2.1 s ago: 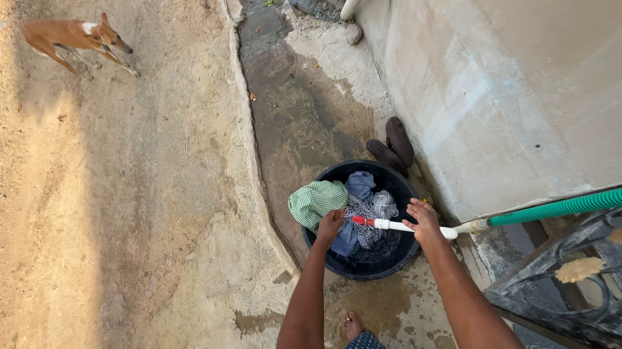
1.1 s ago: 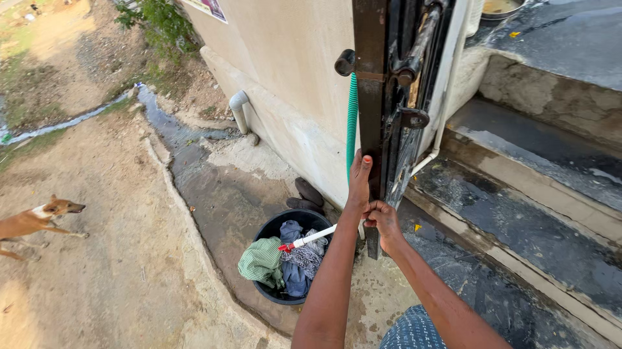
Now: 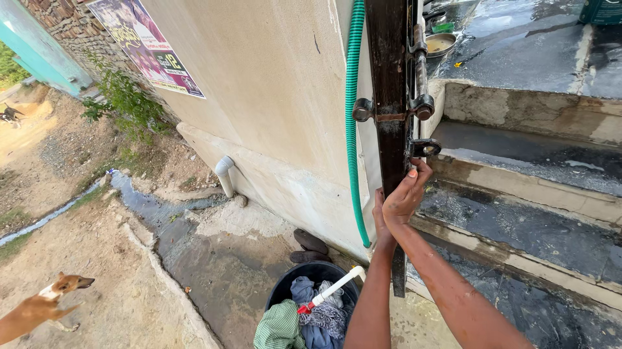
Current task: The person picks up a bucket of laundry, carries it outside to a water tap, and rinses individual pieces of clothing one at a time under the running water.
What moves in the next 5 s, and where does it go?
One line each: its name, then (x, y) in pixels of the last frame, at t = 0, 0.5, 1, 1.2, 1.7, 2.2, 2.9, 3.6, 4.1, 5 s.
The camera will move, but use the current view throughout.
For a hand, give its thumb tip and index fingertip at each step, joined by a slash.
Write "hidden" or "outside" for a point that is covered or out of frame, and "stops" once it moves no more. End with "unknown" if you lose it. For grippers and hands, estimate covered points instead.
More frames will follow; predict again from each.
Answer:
black metal gate with gold ornament: (398, 107) (381, 118) (370, 152) (367, 148) (367, 118) (343, 74) stops
left hand: (400, 196)/(391, 184) (365, 207)/(353, 195) (369, 216)/(347, 206) (380, 217)/(345, 206) (385, 217)/(355, 205) (498, 227)/(482, 213) (621, 185)/(612, 175) outside outside (561, 148)/(555, 146)
right hand: (414, 172)/(412, 162) (373, 179)/(373, 167) (362, 222)/(375, 205) (384, 267)/(388, 261) (447, 277)/(446, 260) outside outside outside outside (574, 141)/(601, 136)

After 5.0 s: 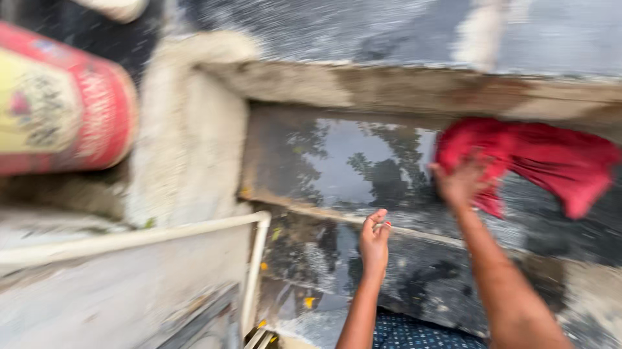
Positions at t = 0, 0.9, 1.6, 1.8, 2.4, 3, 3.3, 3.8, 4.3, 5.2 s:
red cloth: (520, 160) (279, 240) hidden hidden outside outside outside hidden hidden outside
left hand: (388, 224)/(384, 212) (267, 277)/(250, 265) (345, 269)/(340, 223) (371, 237)/(412, 188) outside outside outside unknown
right hand: (430, 166)/(477, 146) (284, 247)/(280, 232) unknown

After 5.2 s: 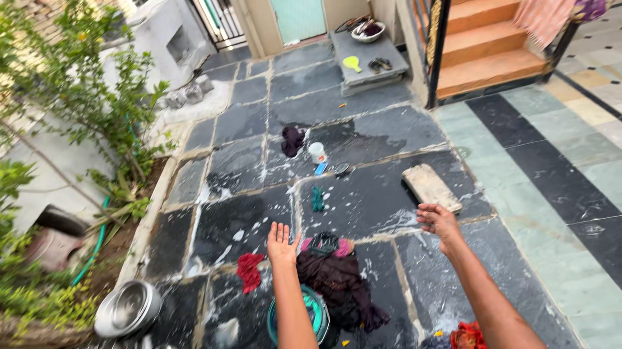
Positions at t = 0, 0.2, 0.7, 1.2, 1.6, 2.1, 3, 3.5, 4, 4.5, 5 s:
small white plastic tub: (317, 152) (317, 152) (317, 152) (317, 152) (317, 152) (317, 152) (317, 152) (297, 136) (286, 72) (285, 74) (309, 125)
left hand: (271, 226)/(273, 219) (289, 214)/(290, 209) (317, 165)/(317, 163) (311, 129)/(308, 130) (305, 118)/(303, 120) (279, 131)/(278, 133) (281, 162)/(281, 163) (291, 161)/(291, 161) (300, 130)/(291, 120) (287, 117)/(284, 116) (317, 136)/(315, 136)
right hand: (424, 212)/(421, 207) (424, 197)/(421, 193) (420, 150)/(416, 148) (385, 102)/(381, 102) (359, 93)/(356, 94) (319, 109)/(317, 111) (311, 164)/(308, 164) (308, 168)/(305, 162) (307, 135)/(292, 127) (293, 119)/(283, 113) (310, 139)/(296, 136)

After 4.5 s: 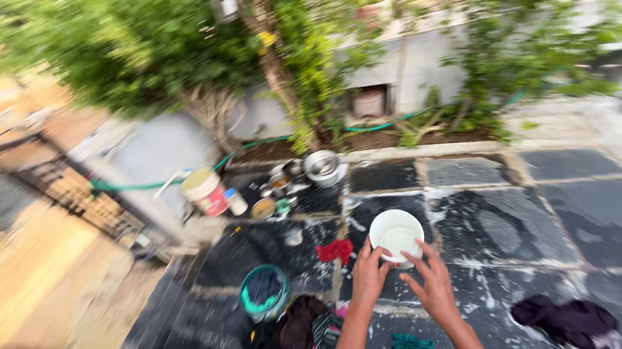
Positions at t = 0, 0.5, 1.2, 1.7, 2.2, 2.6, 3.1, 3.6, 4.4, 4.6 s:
small white plastic tub: (397, 238) (288, 279) (178, 323) (151, 292) (109, 277) (67, 278) (27, 257) (24, 211) outside outside
left hand: (394, 263)/(387, 255) (291, 309)/(281, 302) outside (141, 322)/(129, 312) (100, 300)/(85, 288) (52, 300)/(37, 288) (12, 274)/outside (3, 228)/outside outside outside
right hand: (400, 280)/(402, 255) (300, 295)/(294, 267) (194, 345)/(190, 331) (161, 309)/(158, 297) (117, 288)/(114, 279) (76, 287)/(74, 278) (36, 264)/(37, 255) (36, 218)/(34, 210) (7, 199)/(6, 193) outside

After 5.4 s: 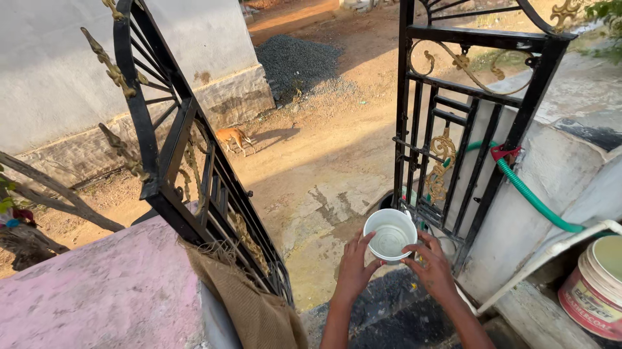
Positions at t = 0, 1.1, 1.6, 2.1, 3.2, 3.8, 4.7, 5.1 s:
small white plastic tub: (391, 237) (346, 162) (339, 144) (348, 138) (360, 120) (364, 121) (354, 114) (351, 118)
left hand: (383, 264)/(372, 233) (342, 175)/(339, 163) (336, 153)/(333, 144) (345, 146)/(343, 135) (349, 126)/(354, 118) (351, 124)/(357, 117) (347, 118)/(349, 115) (344, 122)/(346, 118)
right hand: (405, 265)/(407, 253) (354, 175)/(357, 170) (345, 155)/(348, 150) (351, 149)/(354, 145) (358, 131)/(362, 128) (360, 130)/(365, 129) (355, 132)/(360, 132) (350, 139)/(354, 139)

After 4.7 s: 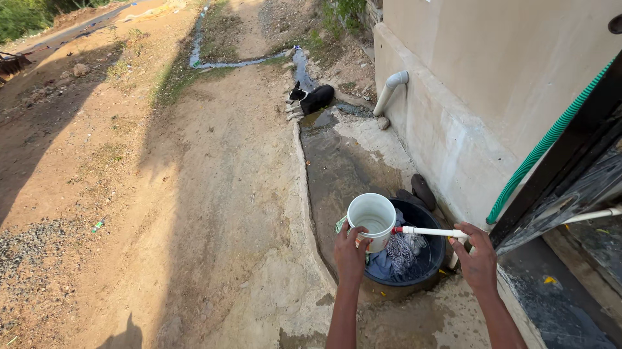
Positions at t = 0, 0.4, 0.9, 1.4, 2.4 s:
small white plastic tub: (371, 220) (368, 231) (372, 244) (425, 257) (400, 265)
left hand: (369, 241)/(364, 232) (367, 253)/(360, 244) (369, 262)/(364, 254) (417, 274)/(414, 265) (388, 237)/(388, 232)
right hand: (450, 241)/(456, 227) (461, 259)/(463, 250) (462, 273)/(465, 266) (457, 284)/(461, 269) (401, 277)/(403, 272)

